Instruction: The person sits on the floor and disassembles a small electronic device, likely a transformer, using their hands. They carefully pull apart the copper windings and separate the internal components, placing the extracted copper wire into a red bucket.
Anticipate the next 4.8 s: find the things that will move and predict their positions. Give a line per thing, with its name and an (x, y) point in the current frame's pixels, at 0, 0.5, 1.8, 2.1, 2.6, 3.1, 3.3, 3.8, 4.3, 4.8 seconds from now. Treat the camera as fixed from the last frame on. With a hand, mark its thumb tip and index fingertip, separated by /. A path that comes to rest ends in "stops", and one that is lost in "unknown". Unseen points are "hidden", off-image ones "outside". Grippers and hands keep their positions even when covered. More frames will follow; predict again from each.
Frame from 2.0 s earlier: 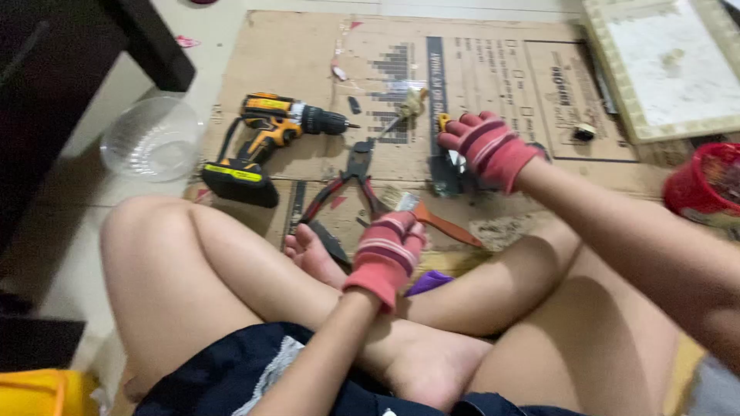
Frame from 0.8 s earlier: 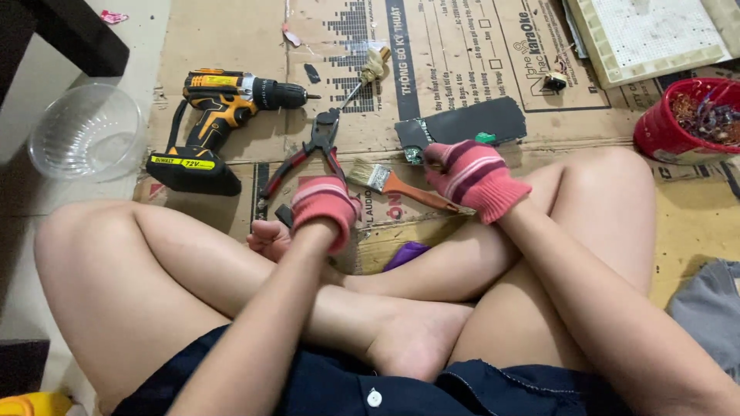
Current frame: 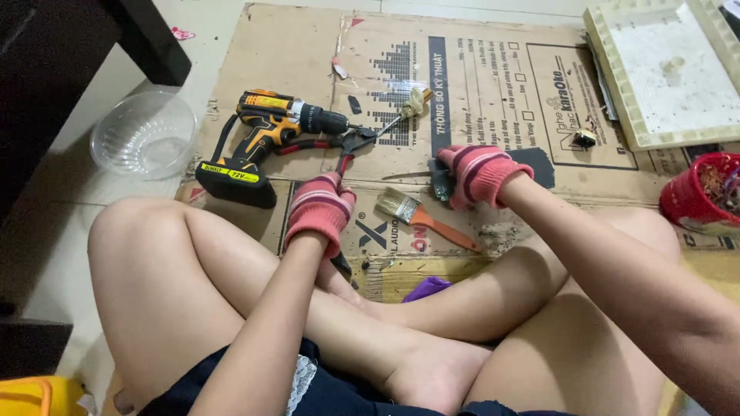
black circuit board: (493, 172) (528, 108) (448, 155) (404, 178) (346, 162) (338, 153) (345, 151) (370, 171) (416, 197) (420, 200)
yellow-handled knife: hidden (600, 91) (562, 124) (546, 148) (468, 181) (445, 200) (467, 178) (500, 174) (529, 169) (526, 173)
orange-handled paintbrush: (424, 218) (424, 218) (424, 218) (424, 218) (424, 218) (432, 209) (460, 195) (470, 181) (498, 180) (497, 183)
left hand: (364, 172)/(365, 180) (379, 169)/(378, 179) (383, 194)/(389, 174) (356, 164)/(348, 157) (333, 165)/(322, 166) (311, 180)/(298, 186) (303, 174)/(288, 183) (329, 168)/(309, 178) (387, 198)/(357, 186) (348, 197)/(327, 177)
right hand: (454, 204)/(440, 159) (552, 92)/(563, 60) (569, 106)/(532, 137) (521, 138)/(496, 154) (453, 215)/(460, 205) (451, 229)/(448, 211) (470, 208)/(470, 193) (479, 186)/(489, 176) (511, 166)/(522, 159) (511, 171)/(519, 163)

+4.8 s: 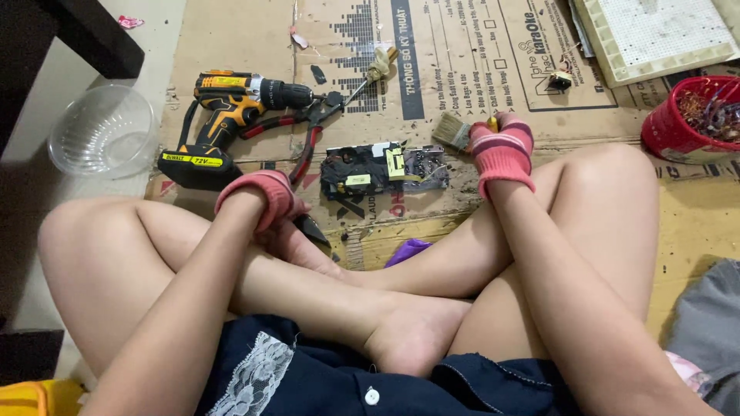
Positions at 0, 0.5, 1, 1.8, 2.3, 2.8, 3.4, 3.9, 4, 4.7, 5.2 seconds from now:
yellow-handled knife: (493, 124) (488, 123) (481, 128) (455, 146) stops
wooden-handled hammer: hidden hidden (241, 195) (270, 172) (278, 167) (280, 160) stops
small copper-wound transformer: (560, 82) (560, 82) (560, 82) (560, 82) (531, 77) (495, 70) (448, 128) (406, 164) (398, 163) (413, 161) (409, 162)
red bucket of copper scrap: (695, 119) (695, 119) (695, 119) (695, 119) (695, 119) (695, 119) (695, 119) (695, 119) (695, 119) (733, 110) (678, 93)
left hand: (314, 172)/(292, 154) (326, 177)/(308, 155) (299, 174)/(287, 152) (333, 150)/(330, 135) (338, 154)/(336, 129) (417, 92)/(410, 89) (452, 103)/(455, 111) (403, 148)/(405, 147) (394, 150)/(394, 148) (410, 150)/(409, 146) (404, 148)/(404, 146)
right hand: (480, 124)/(489, 116) (474, 128)/(479, 120) (470, 129)/(479, 120) (499, 125)/(516, 112) (532, 95)/(559, 64) (505, 81)/(496, 64) (656, 72)/(636, 78) (559, 94)/(559, 89) (525, 100)/(524, 96) (700, 114)/(648, 133) (655, 99)/(648, 88)

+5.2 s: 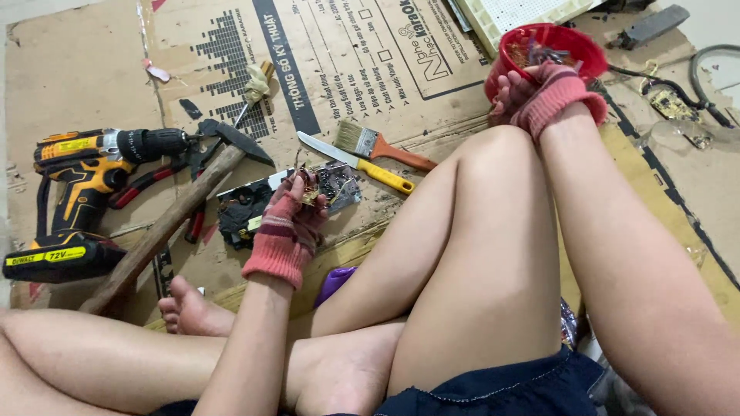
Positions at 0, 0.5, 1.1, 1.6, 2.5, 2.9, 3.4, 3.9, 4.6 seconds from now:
small copper-wound transformer: (309, 191) (291, 192) (288, 189) (250, 192) (292, 204) (257, 220) (257, 223) (263, 219) (276, 218)
red bucket of copper scrap: (546, 65) (409, 70) (385, 68) stops
left hand: (299, 177)/(300, 174) (280, 178)/(280, 177) (275, 176)/(281, 176) (249, 176)/(254, 164) (287, 193)/(297, 193) (280, 218)/(281, 222) (276, 209)/(268, 238) (282, 210)/(270, 233) (277, 209)/(272, 225)
right hand: (527, 75)/(518, 68) (424, 95)/(403, 106) (410, 102)/(399, 116) (296, 159)/(288, 165) (294, 189)/(304, 177) (273, 199)/(273, 193) (272, 198)/(279, 181) (280, 205)/(288, 186) (284, 206)/(292, 194)

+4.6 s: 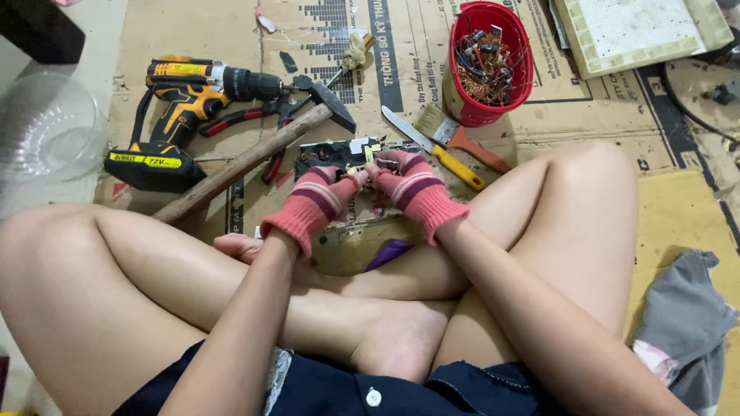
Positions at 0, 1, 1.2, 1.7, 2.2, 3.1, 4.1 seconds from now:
small copper-wound transformer: (360, 178) (361, 182) (363, 183) (366, 188) (340, 163) (352, 174) (360, 179)
left hand: (352, 172)/(340, 187) (364, 180)/(357, 199) (368, 186)/(361, 201) (380, 196)/(370, 177) (351, 167)/(339, 157) (364, 174)/(358, 174) (373, 188)/(363, 193)
right hand: (369, 169)/(373, 162) (359, 168)/(359, 157) (366, 163)/(368, 164) (421, 139)/(411, 140) (413, 120)/(408, 126) (402, 129)/(408, 127) (385, 172)/(371, 166)

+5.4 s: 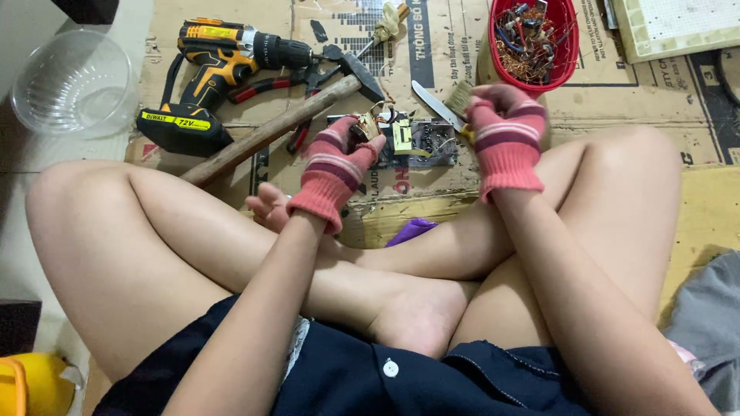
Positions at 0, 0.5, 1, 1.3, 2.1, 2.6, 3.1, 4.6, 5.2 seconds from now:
small copper-wound transformer: (367, 128) (387, 153) (392, 162) (390, 155) (411, 150) (418, 154) (363, 122) (383, 129) (390, 129)
left hand: (388, 137)/(363, 121) (385, 164)/(389, 147) (389, 169)/(390, 149) (390, 169)/(394, 148) (388, 167)/(405, 144) (409, 147)/(416, 145) (372, 124)/(372, 133) (395, 139)/(388, 137) (402, 133)/(393, 142)
right hand: (474, 99)/(473, 88) (394, 144)/(399, 144) (397, 156)/(400, 138) (402, 149)/(401, 152) (434, 117)/(439, 115) (437, 117)/(438, 128) (409, 134)/(401, 124) (395, 142)/(391, 145) (397, 147)/(397, 145)

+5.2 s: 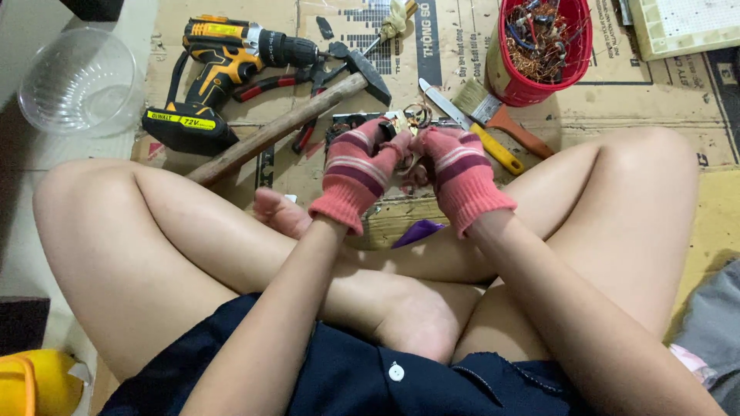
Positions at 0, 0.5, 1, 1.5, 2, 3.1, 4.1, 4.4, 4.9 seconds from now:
small copper-wound transformer: (398, 129) (397, 144) (401, 140) (399, 132) (362, 120) (395, 150) (401, 136) (383, 125) (390, 132)
left hand: (410, 135)/(401, 144) (380, 121)/(393, 102) (410, 161)/(412, 124) (408, 148)/(407, 127) (376, 131)/(367, 101) (400, 163)/(413, 129) (404, 144)/(410, 121) (381, 135)/(394, 102) (398, 149)/(396, 107)
right hand: (404, 148)/(404, 146) (414, 159)/(399, 157) (411, 164)/(399, 159) (426, 145)/(413, 153) (490, 107)/(477, 113) (408, 146)/(405, 153) (431, 117)/(429, 118) (423, 123)/(424, 120) (407, 135)/(406, 143)

